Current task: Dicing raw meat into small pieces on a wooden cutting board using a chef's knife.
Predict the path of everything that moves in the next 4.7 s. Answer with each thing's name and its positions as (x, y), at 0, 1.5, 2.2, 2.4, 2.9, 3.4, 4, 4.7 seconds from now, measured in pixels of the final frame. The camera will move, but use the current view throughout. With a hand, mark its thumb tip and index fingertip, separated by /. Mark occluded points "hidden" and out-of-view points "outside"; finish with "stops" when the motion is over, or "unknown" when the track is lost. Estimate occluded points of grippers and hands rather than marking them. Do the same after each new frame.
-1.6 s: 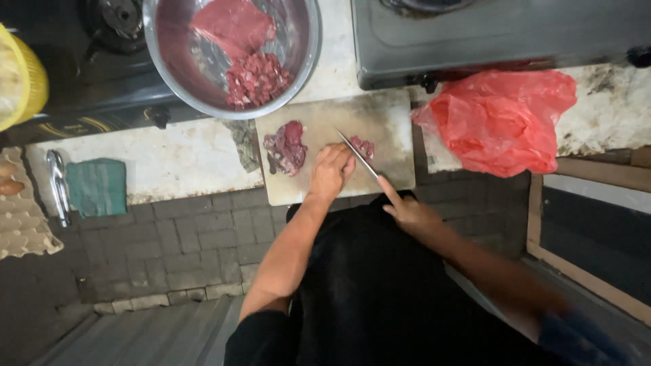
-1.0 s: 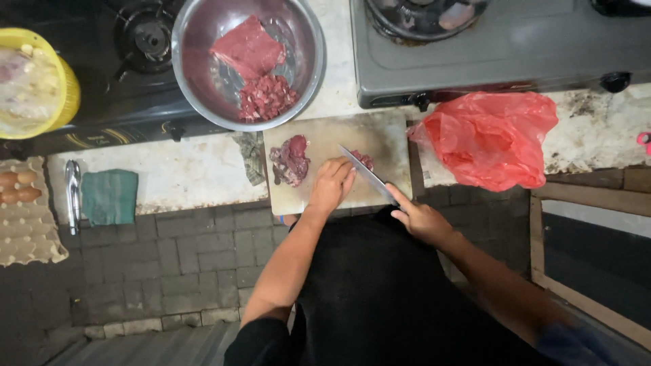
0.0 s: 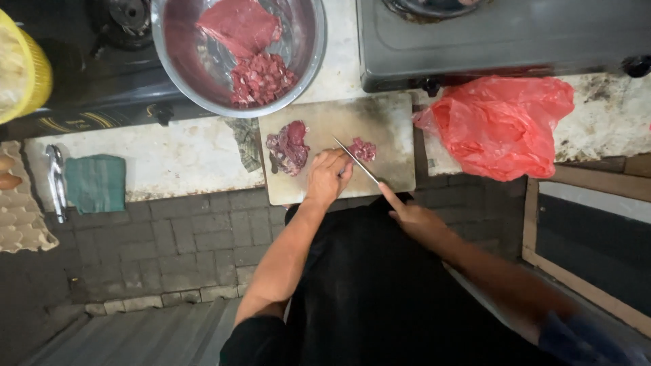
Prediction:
chef's knife: (369, 173) (378, 176) (372, 171) (357, 157) (379, 170) (383, 169) (378, 170) (376, 176)
right hand: (391, 212)/(382, 183) (397, 215)/(392, 188) (392, 213)/(385, 183) (374, 202)/(366, 168) (396, 207)/(394, 177) (397, 205)/(395, 176) (392, 206)/(389, 177) (399, 220)/(393, 189)

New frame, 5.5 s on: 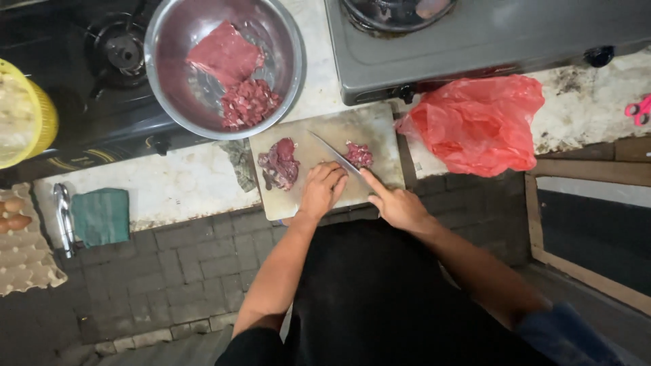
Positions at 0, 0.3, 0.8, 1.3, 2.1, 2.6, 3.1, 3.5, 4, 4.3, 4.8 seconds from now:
chef's knife: (348, 165) (366, 168) (371, 168) (359, 173) (361, 181) (343, 168) (343, 165) (363, 169) (367, 170) (365, 168) (362, 178)
right hand: (371, 199)/(362, 170) (382, 200)/(376, 171) (384, 203)/(383, 171) (377, 206)/(373, 178) (384, 214)/(378, 187) (365, 210)/(356, 176) (363, 197)/(354, 167) (378, 202)/(374, 172) (381, 204)/(379, 174) (379, 202)/(377, 172) (386, 211)/(379, 184)

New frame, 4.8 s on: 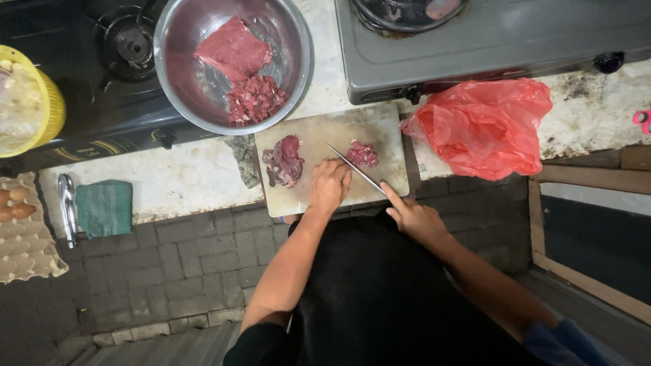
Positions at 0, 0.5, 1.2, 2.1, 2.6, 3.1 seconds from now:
chef's knife: (366, 177) (360, 172) (371, 177) (391, 175) (373, 171) (357, 164)
small batch of diced raw meat: (361, 155) (361, 155) (361, 155) (361, 155) (357, 155) (336, 146)
left hand: (349, 171)/(349, 168) (349, 168)/(349, 167) (345, 175)/(342, 161) (339, 167)/(343, 148) (355, 168)/(352, 138) (341, 161)/(328, 133)
right hand: (390, 211)/(383, 184) (378, 207)/(372, 176) (393, 213)/(387, 187) (402, 204)/(402, 187) (389, 198)/(386, 183) (370, 196)/(370, 175)

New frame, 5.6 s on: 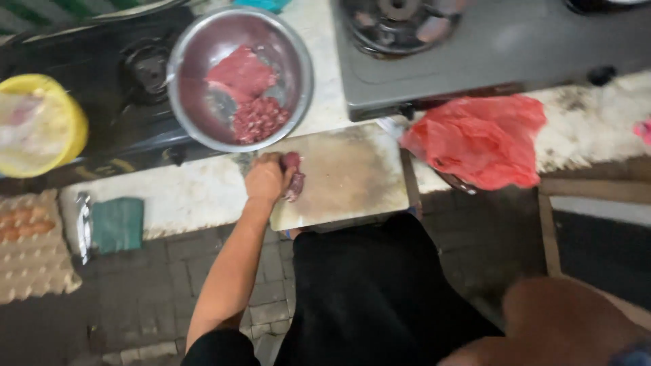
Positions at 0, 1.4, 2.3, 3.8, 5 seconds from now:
chef's knife: (425, 161) (424, 175) (385, 199) (358, 172) (382, 197)
fatty chunk of raw meat: (290, 176) (341, 179) stops
left hand: (294, 171)/(280, 158) (327, 176)/(327, 168) (346, 190)/(343, 175) (351, 175)/(348, 165) (342, 174)/(339, 172)
right hand: outside (439, 213)/(437, 187) (420, 237)/(408, 213) (382, 203)/(366, 180) (414, 238)/(400, 214)

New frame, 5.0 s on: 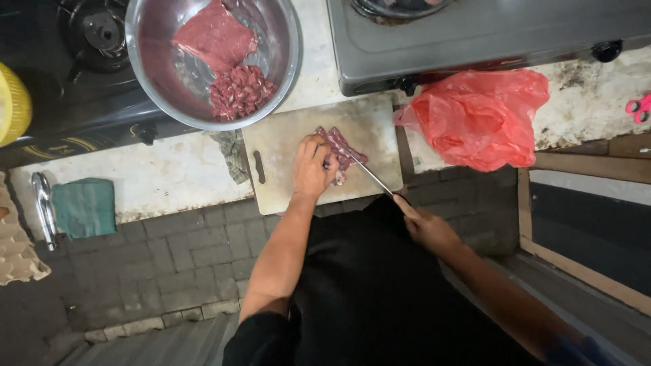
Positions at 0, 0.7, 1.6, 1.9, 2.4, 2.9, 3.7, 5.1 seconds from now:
chef's knife: (375, 179) (363, 172) (360, 174) (372, 185) (386, 179) (393, 177) (385, 187) (316, 163)
fatty chunk of raw meat: (335, 155) (330, 154) (320, 159) (292, 153) (286, 156) (295, 161) (308, 168) (313, 172)
strip of raw red meat: (349, 147) (349, 147) (349, 147) (349, 147) (349, 147) (338, 170) (343, 160) (325, 151)
left hand: (333, 154)/(329, 151) (342, 169)/(337, 161) (321, 161)/(322, 160) (290, 151)/(290, 149) (296, 160)/(287, 149) (324, 143)/(324, 147) (340, 140)/(326, 131) (316, 172)/(312, 170)
right hand: (406, 220)/(394, 196) (387, 209)/(376, 187) (386, 208)/(373, 186) (404, 224)/(394, 202) (411, 217)/(404, 191) (414, 220)/(411, 192) (405, 226)/(401, 199) (349, 188)/(329, 170)

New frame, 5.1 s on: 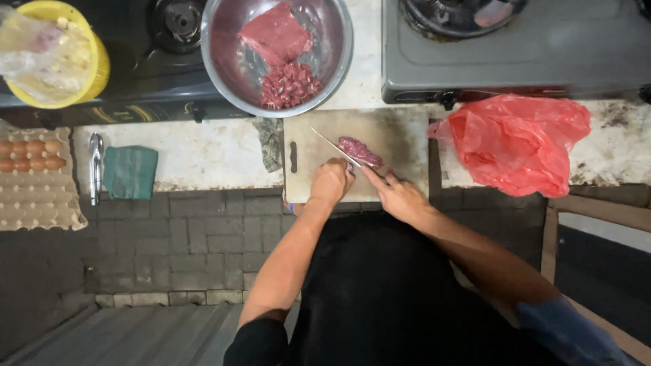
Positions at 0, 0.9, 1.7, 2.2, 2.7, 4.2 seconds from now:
chef's knife: (352, 160) (431, 182) (446, 182) (422, 178) (409, 171) (428, 183)
fatty chunk of raw meat: (346, 171) (305, 141) stops
strip of raw red meat: (360, 153) (364, 155) (396, 168) (386, 161) stops
left hand: (349, 171)/(345, 169) (349, 154)/(353, 135) (394, 160)/(394, 160) (373, 141)/(371, 142) (388, 169)/(390, 166) (381, 158)/(382, 156)
right hand: (380, 188)/(363, 168) (454, 222)/(451, 194) (453, 220)/(461, 197) (439, 215)/(436, 191) (436, 202)/(424, 182) (467, 220)/(447, 192)

